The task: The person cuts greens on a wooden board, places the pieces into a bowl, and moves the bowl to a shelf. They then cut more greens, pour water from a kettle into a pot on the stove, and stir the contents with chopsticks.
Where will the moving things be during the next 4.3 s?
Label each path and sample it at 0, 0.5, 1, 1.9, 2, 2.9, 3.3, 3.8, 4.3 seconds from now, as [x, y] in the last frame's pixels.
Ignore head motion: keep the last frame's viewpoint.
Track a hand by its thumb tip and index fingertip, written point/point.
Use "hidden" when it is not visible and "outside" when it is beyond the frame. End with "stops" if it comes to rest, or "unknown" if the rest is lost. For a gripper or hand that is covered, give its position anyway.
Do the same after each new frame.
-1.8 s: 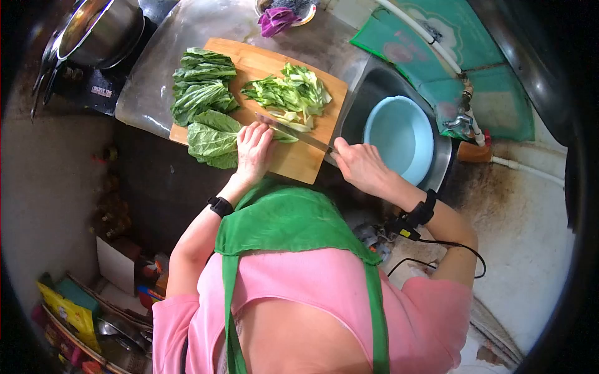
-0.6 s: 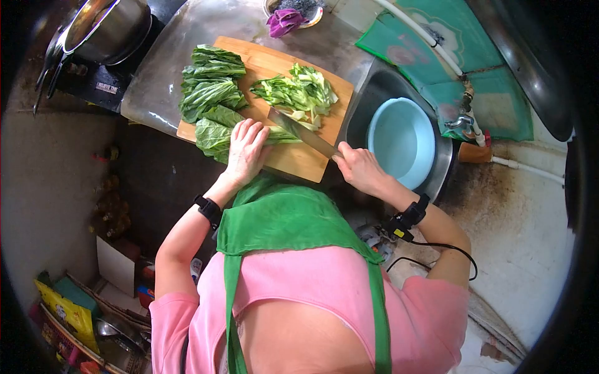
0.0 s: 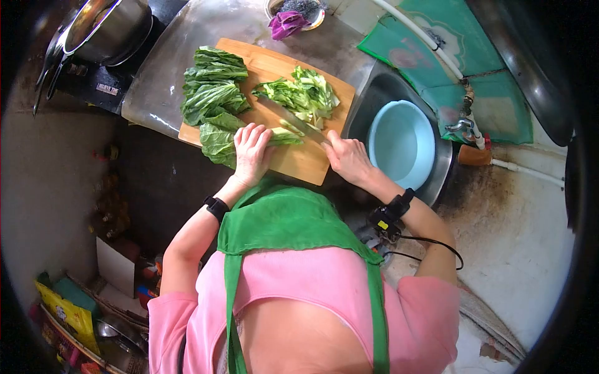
steel cleaver: [295, 121] [303, 142] [291, 127] [291, 128] [291, 137] [282, 143] [281, 131] [284, 129] [282, 136]
bunch of leafy greens with stems: [229, 139] [229, 139] [229, 138] [230, 139] [231, 140] [226, 142] [233, 141] [194, 93] [212, 77]
left hand: [271, 148]/[270, 131] [271, 148]/[269, 131] [270, 149]/[269, 131] [270, 140]/[267, 126] [270, 140]/[267, 126] [258, 146]/[259, 131] [261, 155]/[256, 132] [215, 97]/[225, 76] [229, 86]/[231, 65]
right hand: [326, 147]/[335, 144] [343, 165]/[347, 159] [326, 154]/[335, 150] [320, 156]/[330, 153] [321, 161]/[330, 159] [314, 169]/[323, 166] [311, 154]/[320, 151] [312, 154]/[320, 150] [310, 160]/[318, 154]

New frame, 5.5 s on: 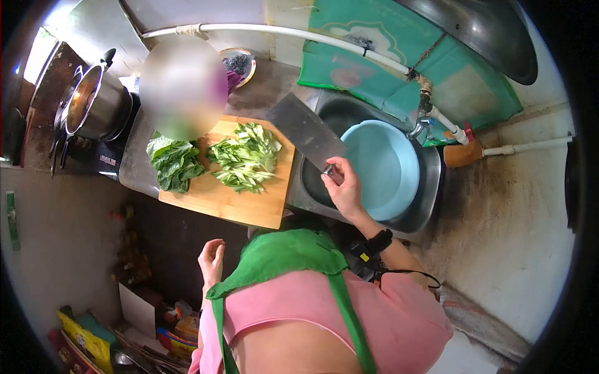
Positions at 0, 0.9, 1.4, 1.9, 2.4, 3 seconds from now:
steel cleaver: [309, 134] [365, 172] hidden hidden hidden hidden
left hand: [222, 246]/[222, 242] [235, 296]/[232, 291] [208, 348]/[206, 345] [204, 359]/[204, 358] [160, 363]/[160, 361] [101, 333]/[96, 334]
right hand: [324, 177]/[330, 162] [373, 191]/[376, 186] [169, 311]/[165, 306] [145, 352]/[143, 349] [100, 331]/[100, 328] [78, 337]/[78, 344]

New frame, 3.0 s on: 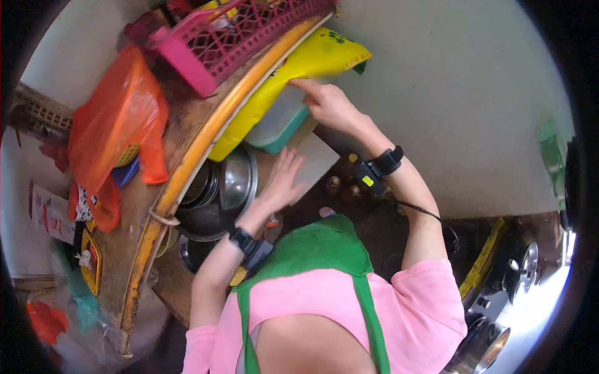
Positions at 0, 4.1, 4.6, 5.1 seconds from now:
stainless steel bowl: hidden hidden [320, 107] [373, 162]
yellow printed plastic bag: [295, 75] [309, 64] [307, 64] outside
teal plastic box with translucent lid: [279, 122] [287, 122] [273, 129] [293, 115]
left hand: [303, 183]/[302, 156] [268, 114]/[254, 102] [265, 111]/[254, 103] [280, 143]/[273, 115]

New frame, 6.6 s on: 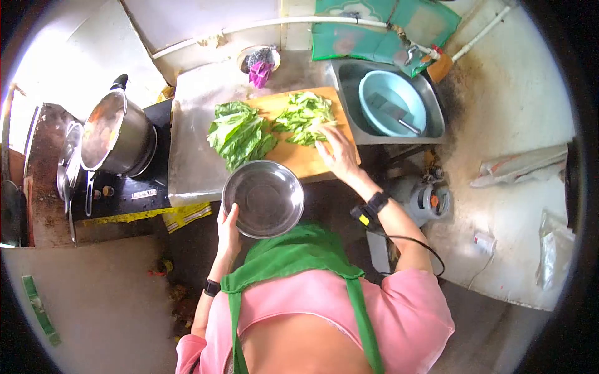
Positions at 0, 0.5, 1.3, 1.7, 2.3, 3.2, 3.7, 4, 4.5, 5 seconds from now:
chopped green stems: [305, 117] [303, 118] [301, 130] [292, 169] [285, 179] [297, 161] [295, 170] [292, 174] [295, 169] [298, 167]
stainless steel bowl: [263, 198] [291, 164] [302, 155] [292, 168] [287, 180] [300, 158] [297, 169] [295, 172] [298, 167] [300, 163]
left hand: [235, 204]/[232, 193] [267, 169]/[262, 163] [281, 163]/[275, 160] [271, 184]/[264, 179] [265, 198]/[260, 193] [278, 176]/[276, 169] [276, 184]/[273, 181] [273, 190]/[271, 186] [277, 181]/[273, 178] [281, 179]/[277, 174]
right hand: [319, 143]/[319, 127] [308, 116]/[291, 97] [306, 137]/[292, 127] [302, 123]/[291, 118] [290, 134]/[277, 123] [307, 174]/[290, 157] [316, 99]/[316, 95] [313, 131]/[302, 113] [302, 123]/[294, 115] [298, 176]/[283, 158]

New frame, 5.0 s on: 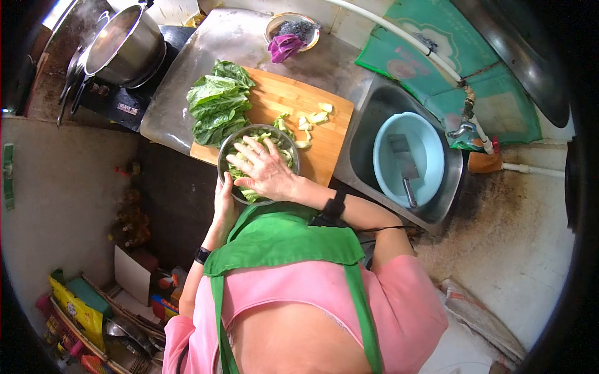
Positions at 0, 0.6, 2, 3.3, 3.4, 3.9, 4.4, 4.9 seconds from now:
chopped green stems: [256, 166] [230, 181] [240, 169] [219, 171] [207, 164] [186, 55] [225, 38] [197, 52]
stainless steel bowl: [258, 165] [230, 181] [240, 168] [218, 171] [204, 164] [184, 55] [224, 38] [195, 52]
left hand: [227, 171]/[232, 161] [196, 193]/[202, 183] [205, 180]/[212, 169] [183, 188]/[192, 176] [168, 181]/[178, 169] [150, 60]/[164, 57] [200, 38]/[208, 39] [158, 50]/[173, 46]
right hand: [236, 182]/[234, 155] [272, 147]/[270, 118] [294, 131]/[292, 126] [284, 122]/[286, 120] [283, 122]/[286, 119] [389, 150]/[391, 138] [366, 155]/[367, 160] [373, 95]/[366, 101]

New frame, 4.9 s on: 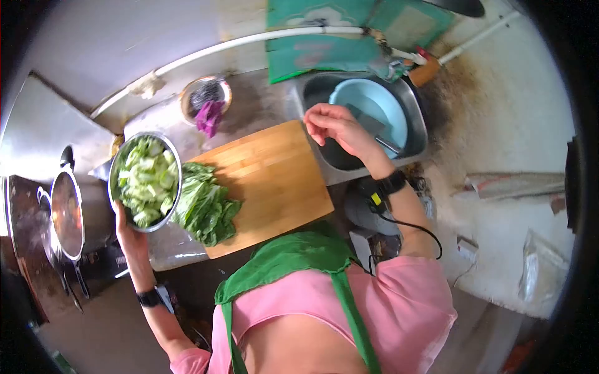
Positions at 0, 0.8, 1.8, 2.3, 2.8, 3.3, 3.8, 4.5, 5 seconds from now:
chopped green stems: [147, 180] [229, 170] [244, 160] [237, 164] [234, 173] [237, 175] [214, 187] [171, 185] [149, 146]
stainless steel bowl: [145, 181] [227, 170] [243, 177] [242, 181] [239, 186] [237, 185] [223, 194] [178, 190] [149, 149]
left hand: [116, 204]/[124, 189] [191, 199]/[197, 184] [205, 202]/[208, 184] [203, 205]/[205, 187] [201, 208]/[204, 190] [201, 210]/[201, 193] [191, 212]/[192, 189] [151, 203]/[158, 187] [130, 160]/[138, 156]
right hand: [313, 114]/[312, 123] [354, 131]/[351, 125] [238, 202]/[226, 192] [237, 209]/[219, 192] [258, 203]/[241, 209] [237, 169]/[219, 151] [224, 206]/[205, 200] [167, 211]/[143, 200] [264, 156]/[252, 144]

